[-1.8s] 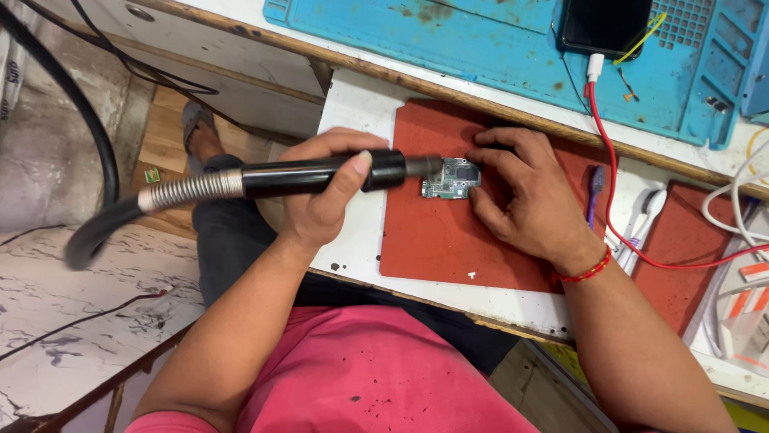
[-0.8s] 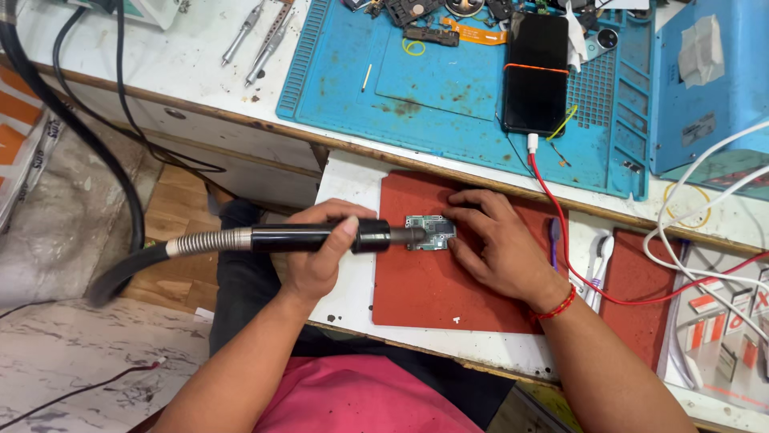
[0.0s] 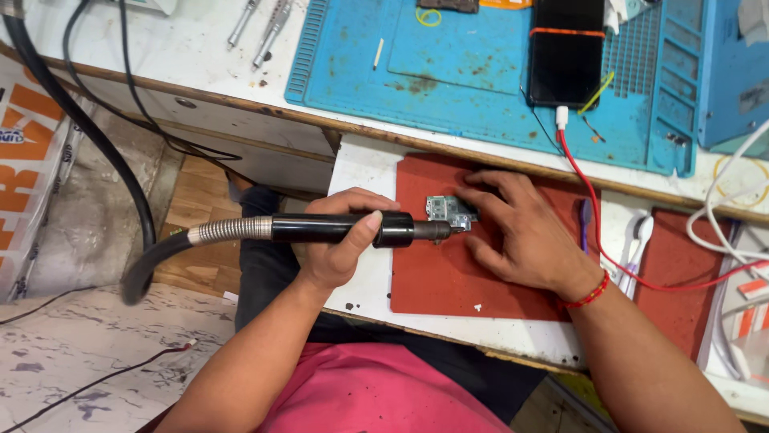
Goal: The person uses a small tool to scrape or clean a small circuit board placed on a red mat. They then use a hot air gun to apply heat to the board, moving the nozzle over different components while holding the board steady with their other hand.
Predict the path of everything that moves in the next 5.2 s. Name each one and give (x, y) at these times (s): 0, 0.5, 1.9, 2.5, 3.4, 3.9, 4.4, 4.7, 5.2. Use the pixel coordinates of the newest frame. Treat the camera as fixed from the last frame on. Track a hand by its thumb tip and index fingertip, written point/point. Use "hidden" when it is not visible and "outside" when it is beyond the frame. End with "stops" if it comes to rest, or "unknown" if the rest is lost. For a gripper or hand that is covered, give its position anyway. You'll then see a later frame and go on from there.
black hot air gun: (318, 227) (316, 220) (316, 228) (297, 235) (307, 232) (317, 242) (311, 236) (309, 232) (321, 243)
left hand: (372, 208)/(384, 202) (378, 202)/(388, 198) (378, 206)/(385, 198) (357, 216)/(367, 206) (372, 213)/(375, 198) (381, 222)/(384, 204) (376, 218)/(378, 202) (374, 212)/(376, 195) (386, 222)/(383, 202)
right hand: (474, 241)/(461, 191) (467, 232)/(462, 193) (472, 228)/(464, 190) (476, 226)/(465, 186) (470, 220)/(461, 189) (468, 222)/(460, 191) (465, 219)/(460, 187) (467, 219)/(462, 185) (474, 215)/(468, 181)

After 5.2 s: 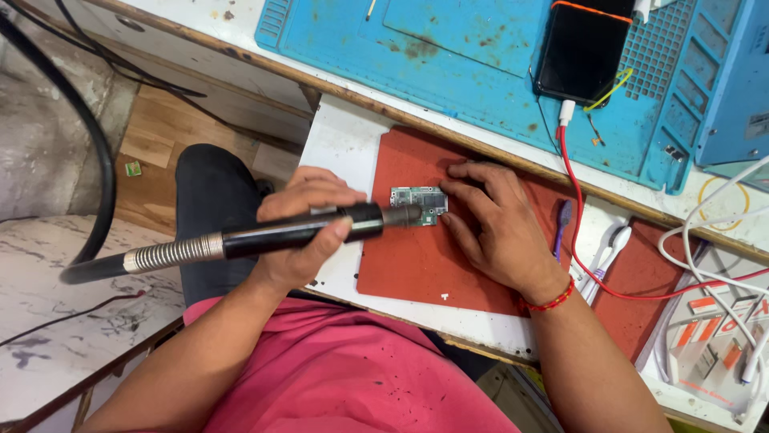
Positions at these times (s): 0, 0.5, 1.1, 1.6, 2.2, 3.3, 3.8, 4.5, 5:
black hot air gun: (274, 237) (269, 226) (270, 231) (279, 226) (269, 230) (271, 227) (279, 236) (274, 235) (263, 218)
small green circuit board: (418, 204) (416, 206) (418, 205) (423, 214) (421, 210) (418, 209) (415, 208) (428, 205) (436, 209)
left hand: (348, 222)/(350, 197) (347, 213)/(345, 189) (346, 224)/(348, 203) (350, 218)/(355, 201) (345, 221)/(350, 200) (345, 220)/(345, 198) (353, 227)/(354, 200) (344, 220)/(348, 200) (333, 210)/(340, 193)
right hand: (448, 218)/(446, 183) (445, 219)/(444, 183) (446, 219)/(447, 184) (433, 242)/(433, 195) (446, 233)/(442, 188) (445, 222)/(441, 189) (440, 222)/(437, 188) (445, 232)/(444, 181) (447, 231)/(446, 189)

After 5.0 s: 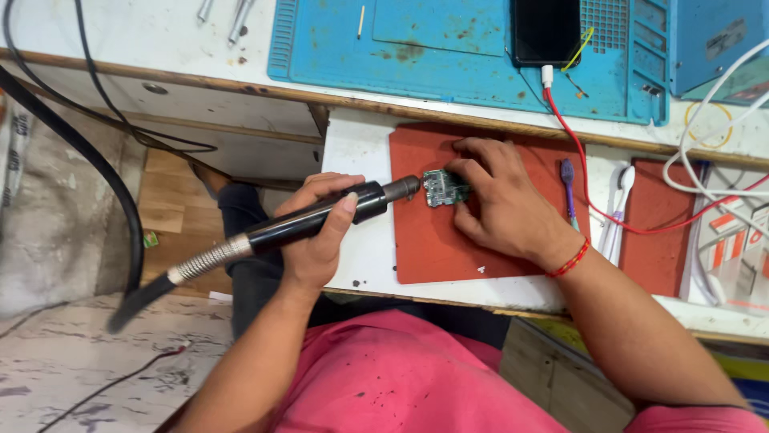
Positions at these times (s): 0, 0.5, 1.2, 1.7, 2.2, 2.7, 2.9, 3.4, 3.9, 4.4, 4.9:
black hot air gun: (293, 227) (297, 229) (288, 230) (291, 239) (290, 240) (283, 235) (289, 242) (289, 239) (290, 237) (297, 244) (299, 244)

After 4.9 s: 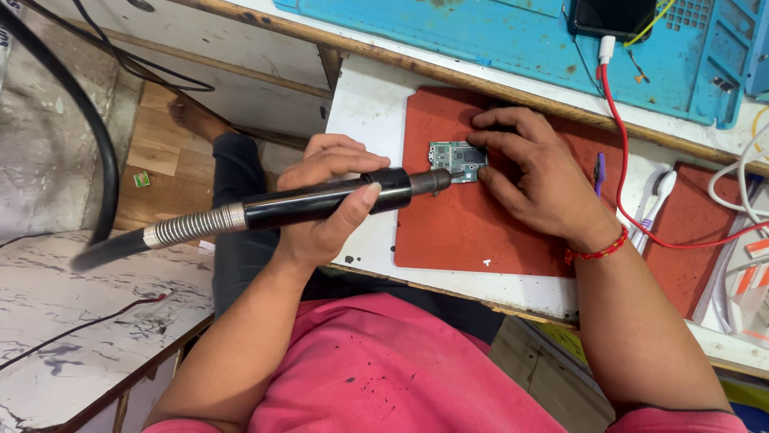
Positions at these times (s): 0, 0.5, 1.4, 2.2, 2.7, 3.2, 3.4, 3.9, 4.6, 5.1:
black hot air gun: (296, 206) (287, 201) (284, 202) (290, 198) (310, 211) (320, 215) stops
left hand: (372, 183)/(370, 160) (366, 186)/(368, 164) (362, 180)/(362, 157) (372, 178)/(370, 155) (387, 198)/(384, 170) (399, 207)/(397, 179) (400, 209)/(397, 181) (400, 209)/(397, 179) (400, 204)/(397, 174) (401, 203)/(398, 173)

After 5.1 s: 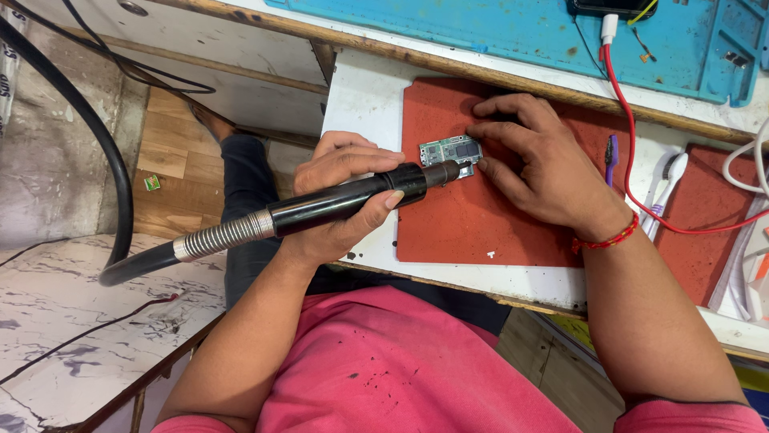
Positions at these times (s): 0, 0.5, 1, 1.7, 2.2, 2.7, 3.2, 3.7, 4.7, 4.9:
black hot air gun: (318, 208) (319, 208) (313, 207) (319, 211) (289, 198) (295, 199) (305, 206) (295, 201) (284, 195) (285, 196)
small green circuit board: (451, 155) (450, 154) (450, 153) (449, 153) (459, 158) (468, 156) (467, 156) (463, 156) stops
left hand: (398, 198)/(394, 167) (399, 201)/(395, 173) (394, 198)/(391, 169) (397, 202)/(395, 171) (370, 180)/(368, 157) (375, 178)/(371, 154) (381, 189)/(381, 163) (378, 181)/(375, 156) (367, 173)/(362, 147) (370, 177)/(366, 153)
right hand: (482, 164)/(471, 127) (485, 162)/(471, 126) (484, 160)/(471, 126) (484, 161)/(471, 127) (463, 183)/(461, 138) (482, 181)/(468, 131) (482, 181)/(464, 132) (475, 180)/(462, 134) (481, 177)/(465, 129) (484, 175)/(463, 129)

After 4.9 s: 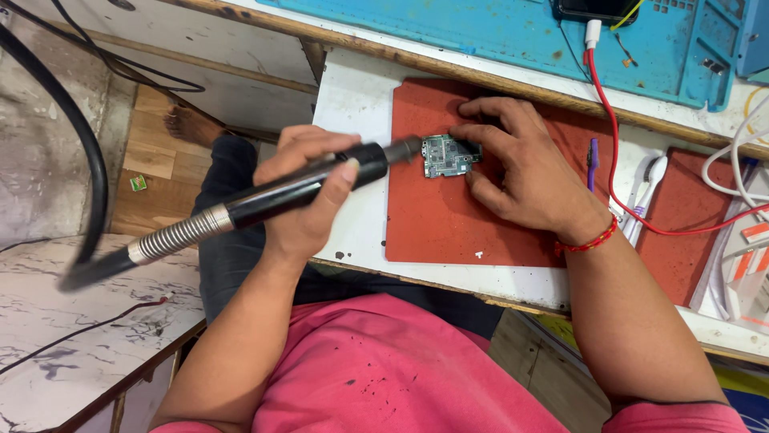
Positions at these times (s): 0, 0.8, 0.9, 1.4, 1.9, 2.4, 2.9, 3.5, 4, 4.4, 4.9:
black hot air gun: (276, 196) (294, 209) (284, 199) (284, 192) (292, 200) (302, 206) (287, 202) (289, 208) (279, 194) (292, 211) (287, 201)
small green circuit board: (451, 155) (450, 152) (449, 155) (441, 163) (436, 169) (435, 167) (434, 167) (436, 162) (444, 160) (451, 154) (457, 153)
left hand: (362, 178)/(358, 153) (370, 187)/(367, 159) (367, 183)/(363, 158) (367, 178)/(363, 154) (368, 181)/(365, 154) (379, 187)/(373, 159) (373, 186)/(370, 158) (368, 185)/(363, 158) (362, 180)/(362, 155) (373, 196)/(374, 169) (366, 186)/(363, 160)
right hand: (475, 176)/(455, 130) (471, 176)/(464, 122) (471, 179)/(462, 128) (466, 184)/(454, 129) (466, 180)/(454, 140) (465, 181)/(453, 139) (462, 181)/(456, 140) (466, 175)/(457, 138) (449, 186)/(446, 140) (462, 183)/(453, 134) (466, 179)/(461, 131)

